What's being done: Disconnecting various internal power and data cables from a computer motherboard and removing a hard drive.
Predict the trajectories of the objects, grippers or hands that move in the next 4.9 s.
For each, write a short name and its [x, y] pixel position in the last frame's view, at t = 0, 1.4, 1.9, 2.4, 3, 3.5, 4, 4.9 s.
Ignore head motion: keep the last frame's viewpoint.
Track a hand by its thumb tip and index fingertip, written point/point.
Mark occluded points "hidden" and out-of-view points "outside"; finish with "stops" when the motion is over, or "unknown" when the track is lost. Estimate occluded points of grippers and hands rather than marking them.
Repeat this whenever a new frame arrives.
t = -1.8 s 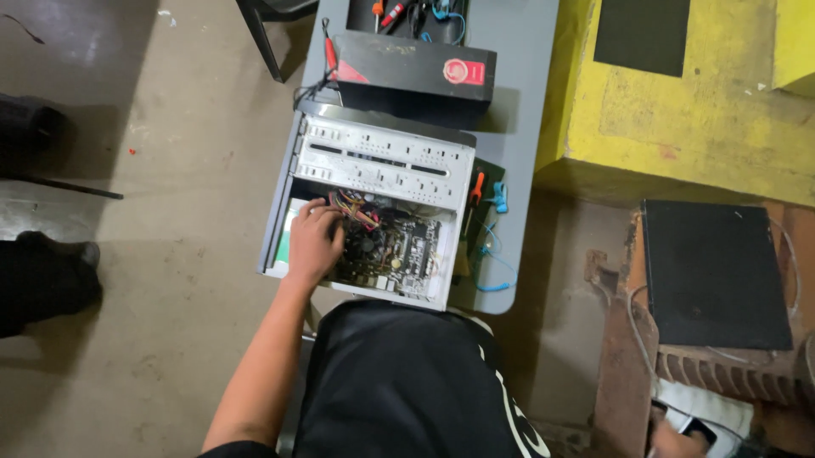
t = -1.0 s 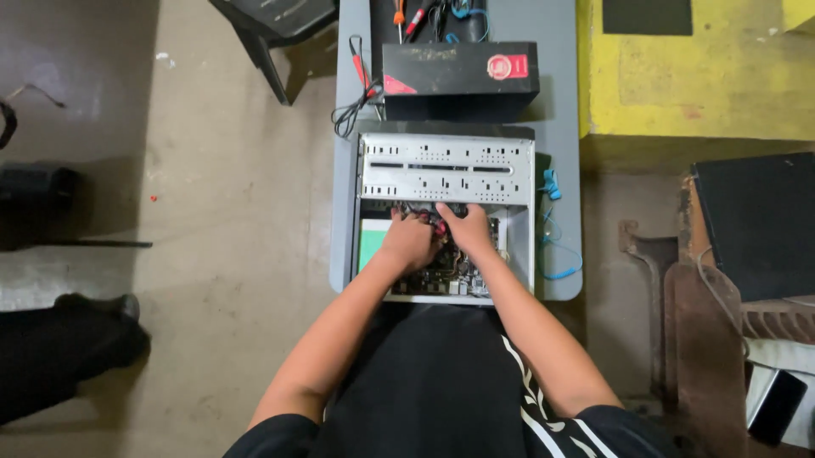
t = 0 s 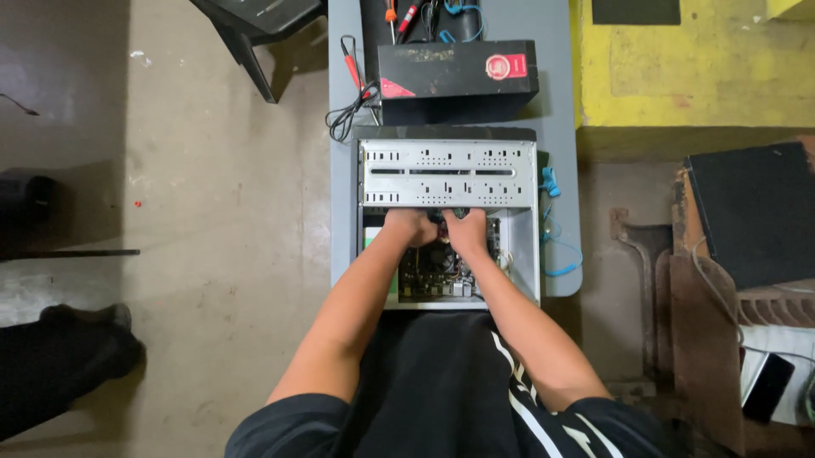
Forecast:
hard drive with green circuit board: [453, 214] [448, 210] [439, 218] [451, 226] [504, 241] [502, 160] [468, 187] [481, 164]
left hand: [422, 228]/[417, 227] [432, 230]/[414, 231] [427, 243]/[418, 226] [413, 251]/[423, 229] [413, 255]/[422, 228] [391, 246]/[398, 231] stops
right hand: [441, 211]/[462, 209] [432, 208]/[455, 203] [436, 207]/[447, 207] [462, 218]/[467, 230] [518, 251]/[518, 254] [502, 181]/[509, 184] [485, 200]/[485, 192] [525, 189]/[523, 199]

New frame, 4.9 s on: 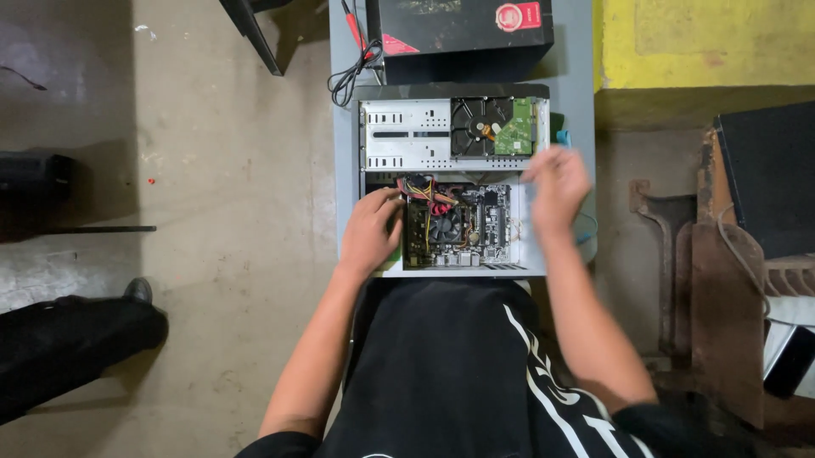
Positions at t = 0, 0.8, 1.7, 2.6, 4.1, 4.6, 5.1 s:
red coiled SATA data cable: [441, 209] [441, 209] [440, 199] [488, 230] [547, 78] stops
left hand: [401, 214]/[404, 202] [400, 215]/[404, 204] [400, 212]/[403, 204] [402, 211]/[405, 202] [386, 197]/[381, 187] [384, 201]/[380, 190] [381, 204]/[375, 192]
right hand: [540, 152]/[537, 163] [452, 194]/[451, 192] [445, 197]/[464, 190] [514, 238]/[503, 232] [577, 147]/[569, 159] [451, 197]/[451, 185] [461, 205]/[457, 197]

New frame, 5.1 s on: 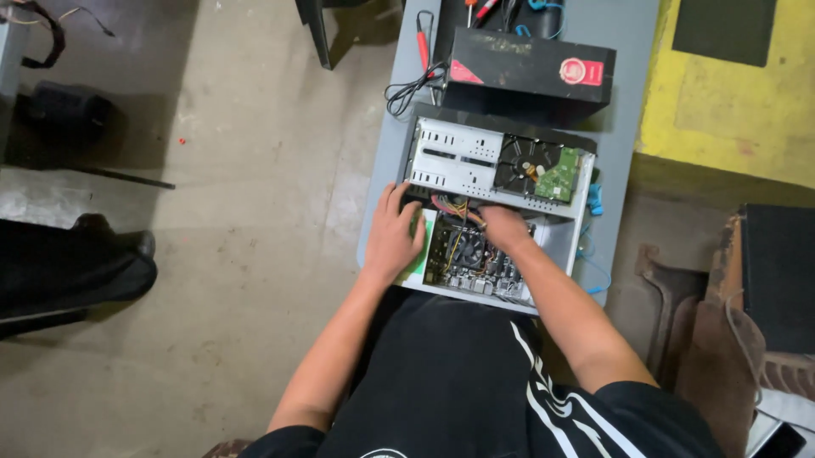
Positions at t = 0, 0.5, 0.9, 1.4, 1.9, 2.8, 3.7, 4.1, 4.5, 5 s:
left hand: [420, 216]/[417, 204] [468, 264]/[471, 258] [481, 236]/[474, 236] [470, 221]/[465, 221] [464, 218]/[463, 226] [464, 215]/[462, 223] [460, 209]/[456, 222] [463, 219]/[461, 225] [458, 203]/[456, 214] [460, 211]/[455, 223]

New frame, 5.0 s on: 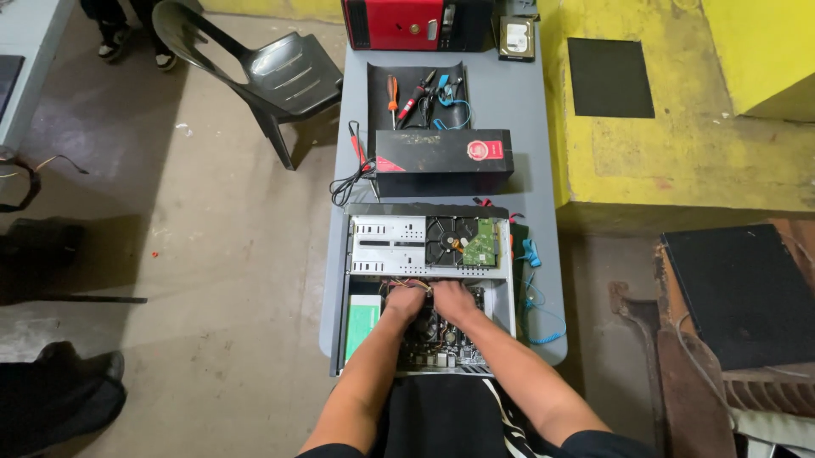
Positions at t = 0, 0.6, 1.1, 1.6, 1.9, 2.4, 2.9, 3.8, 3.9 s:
left hand: [416, 282]/[415, 294] [420, 289]/[415, 290] [414, 290]/[415, 294] [418, 284]/[421, 292] [428, 292]/[425, 279] [429, 308]/[423, 304] [433, 306]/[423, 295] [339, 412]/[345, 404] [341, 403]/[346, 402]
right hand: [436, 298]/[437, 302] [437, 300]/[436, 301] [435, 283]/[437, 289] [440, 296]/[435, 296] [442, 294]/[434, 283] [442, 297]/[438, 286] stops

